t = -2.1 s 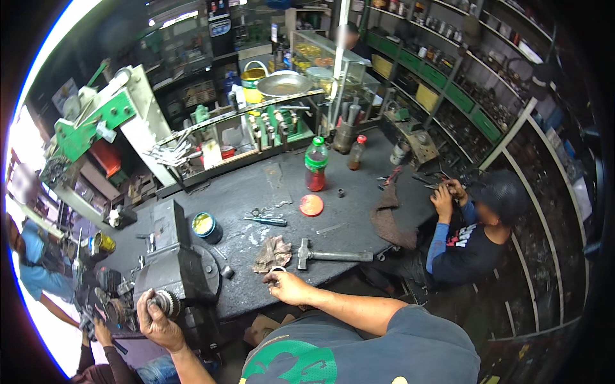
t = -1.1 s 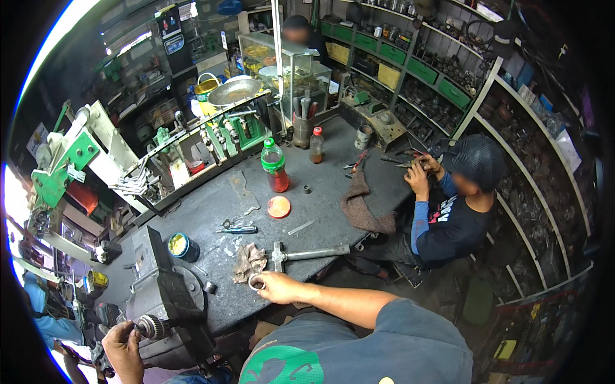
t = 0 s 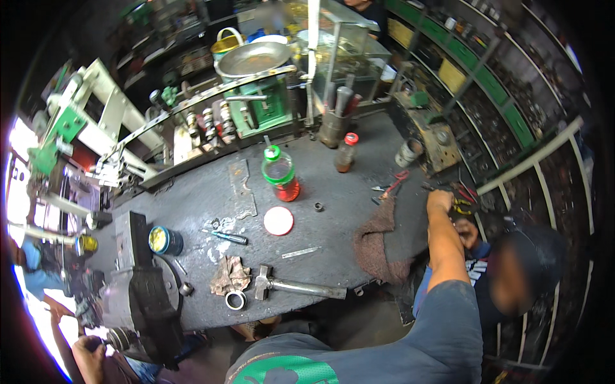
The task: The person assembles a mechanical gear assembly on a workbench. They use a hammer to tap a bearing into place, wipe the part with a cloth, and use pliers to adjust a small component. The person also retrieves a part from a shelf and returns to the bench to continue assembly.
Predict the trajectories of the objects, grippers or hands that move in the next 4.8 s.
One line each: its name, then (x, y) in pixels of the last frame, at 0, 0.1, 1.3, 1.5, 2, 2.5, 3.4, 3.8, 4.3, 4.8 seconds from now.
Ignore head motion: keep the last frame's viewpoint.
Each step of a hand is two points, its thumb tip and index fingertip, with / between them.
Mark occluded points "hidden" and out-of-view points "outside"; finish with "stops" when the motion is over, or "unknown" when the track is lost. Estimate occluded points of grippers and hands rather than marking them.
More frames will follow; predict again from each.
yellow-handled needle-nose pliers: (455, 204) (455, 201) (213, 272) (211, 266) (196, 254) (112, 348) (133, 310) (152, 301) (244, 303) (210, 357)
small metal retaining clip: hidden hidden hidden hidden (98, 336) (113, 353) hidden hidden (143, 364) (150, 363)
left hand: (100, 349)/(94, 340) (105, 356)/(96, 347) (116, 341)/(108, 331) (118, 343)/(108, 332) (104, 342)/(96, 332) (113, 359)/(113, 350) (117, 339)/(113, 334) (108, 345)/(102, 342) (140, 366)/(137, 361) (158, 371)/(144, 360)
right hand: (435, 198)/(436, 200) (435, 196)/(436, 199) (220, 267)/(219, 259) (212, 264)/(214, 255) (191, 259)/(194, 253) (119, 360)/(106, 348) (134, 326)/(122, 299) (149, 318)/(144, 290) (237, 301)/(234, 288) (221, 378)/(226, 363)

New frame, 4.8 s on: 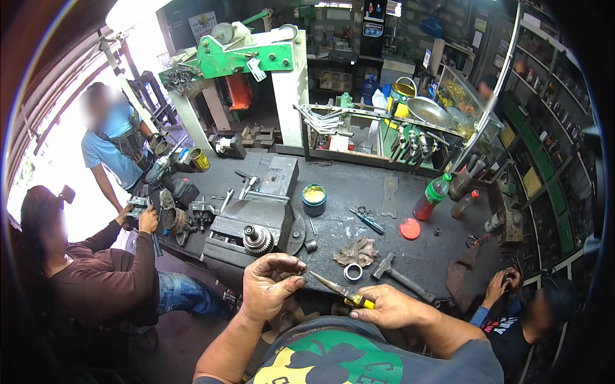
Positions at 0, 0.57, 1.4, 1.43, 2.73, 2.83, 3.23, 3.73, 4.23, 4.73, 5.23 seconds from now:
yellow-handled needle-nose pliers: (346, 294) (336, 299) (325, 306) (327, 304) (334, 298) (333, 298) (329, 297) (327, 296) (325, 295) (386, 246) (378, 239)
small metal retaining clip: (302, 272) (308, 286) hidden hidden hidden hidden hidden hidden hidden (283, 275) (293, 277)
left hand: (303, 283)/(295, 266) (312, 297)/(314, 277) (311, 304)/(317, 288) (313, 303)/(319, 288) (320, 298)/(327, 283) (319, 298)/(326, 283) (315, 296)/(323, 280) (313, 294)/(323, 281) (309, 293)/(318, 279) (294, 281)/(284, 267) (296, 289)/(290, 276)
right hand: (349, 316)/(352, 307) (340, 320)/(342, 315) (329, 325)/(327, 316) (331, 325)/(328, 316) (337, 319)/(330, 310) (339, 318)/(329, 311) (333, 318)/(324, 312) (332, 316)/(323, 306) (333, 318)/(317, 303) (383, 257)/(389, 244) (291, 281)/(290, 277)

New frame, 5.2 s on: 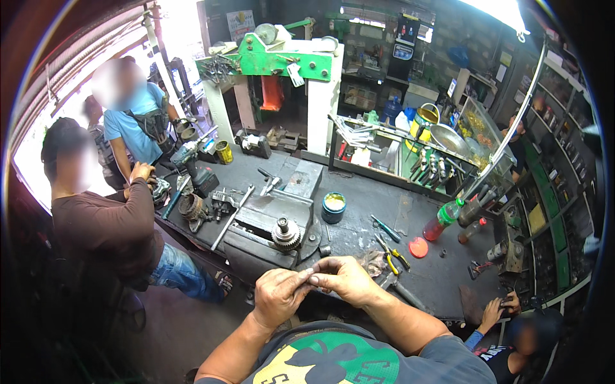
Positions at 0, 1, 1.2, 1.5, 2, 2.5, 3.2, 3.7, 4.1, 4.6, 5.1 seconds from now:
small metal retaining clip: (312, 274) hidden hidden hidden hidden hidden (287, 225) (286, 226) (287, 225) hidden hidden
left hand: (314, 285)/(311, 272) (290, 227)/(283, 198) (287, 224)/(289, 216) (282, 226)/(282, 218) (291, 230)/(291, 220) (295, 231)/(296, 220) (292, 233)/(297, 216) (291, 231)/(291, 217) (287, 233)/(284, 218) (287, 242)/(277, 216) (258, 365)/(242, 363)
right hand: (310, 277)/(307, 274) (307, 289)/(303, 287) (314, 295)/(310, 293) (325, 284)/(323, 279) (287, 224)/(284, 218) (288, 225)/(284, 218) (295, 231)/(284, 218) (291, 229)/(284, 219) (291, 229)/(286, 220) (316, 232)/(313, 217) (288, 339)/(277, 335)

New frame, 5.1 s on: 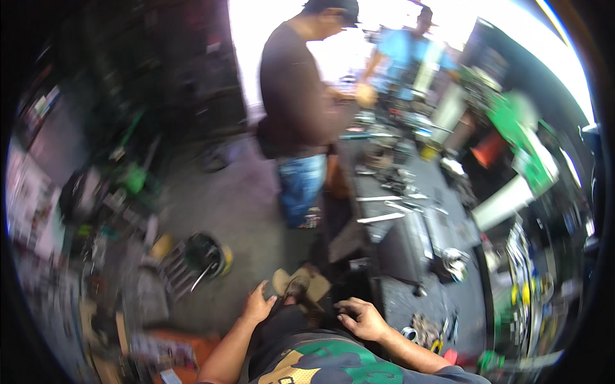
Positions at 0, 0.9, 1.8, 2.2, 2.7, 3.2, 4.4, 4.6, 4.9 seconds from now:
silver slip-joint pliers: hidden hidden hidden hidden hidden (161, 262) (438, 365) (447, 333) (445, 312)
left hand: (276, 299)/(267, 284) (217, 373)/(218, 375) (122, 293)/(121, 297) (125, 297)/(126, 302) (125, 300)/(127, 303) (151, 279)/(160, 278) (441, 272)/(456, 247) (450, 268)/(457, 248) (454, 266)/(455, 251)
right hand: (341, 318)/(337, 306) (288, 293)/(288, 286) (277, 312)/(292, 309) (262, 369)/(277, 372) (239, 343)/(254, 339) (155, 298)/(168, 270) (414, 368)/(403, 370) (428, 352)/(414, 347) (435, 344)/(416, 335)

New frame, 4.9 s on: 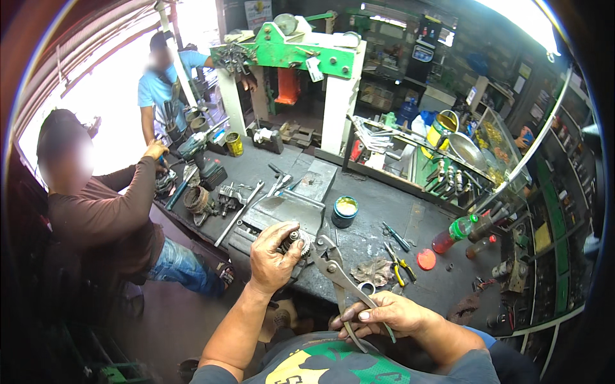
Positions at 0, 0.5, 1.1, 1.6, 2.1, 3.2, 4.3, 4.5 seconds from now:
silver slip-joint pliers: (341, 280) (325, 270) (322, 266) (322, 263) (323, 263) stops
left hand: (305, 240)/(295, 225) (305, 242)/(299, 228) (302, 244)/(301, 229) (301, 245)/(300, 228) (299, 246)/(298, 229) (300, 245)/(297, 231) (294, 254)/(295, 233) (293, 255)/(295, 232)
right hand: (360, 314)/(339, 319) (362, 302)/(336, 313) (367, 294)/(332, 311) (370, 290)/(334, 306) (366, 287)/(343, 302) (374, 285)/(349, 300) (377, 268)/(349, 289) (375, 269)/(348, 290)

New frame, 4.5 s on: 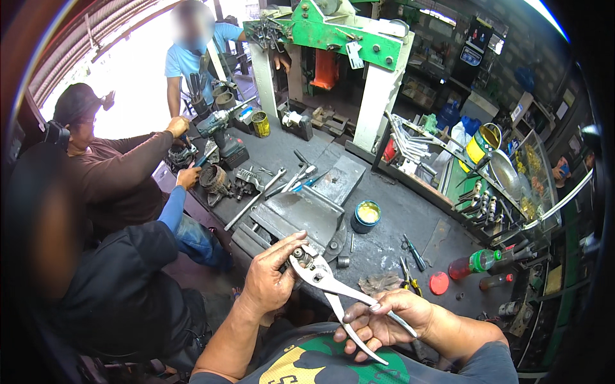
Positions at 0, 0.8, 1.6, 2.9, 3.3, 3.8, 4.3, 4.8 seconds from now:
silver slip-joint pliers: (330, 284) (330, 283) (330, 282) (339, 288) (333, 281) (336, 273) (334, 278) (335, 278)
left hand: (297, 264)/(304, 241) (299, 262)/(305, 241) (293, 262)/(303, 240) (309, 262)/(301, 240) (308, 255)/(302, 240) (309, 257)/(299, 240) stops
right hand: (379, 305)/(344, 321) (369, 303)/(367, 325) (365, 298)/(367, 320) (377, 330)/(347, 327) (384, 306)/(351, 317) (380, 285)/(350, 305) (376, 305)/(358, 325) (386, 297)/(343, 313)

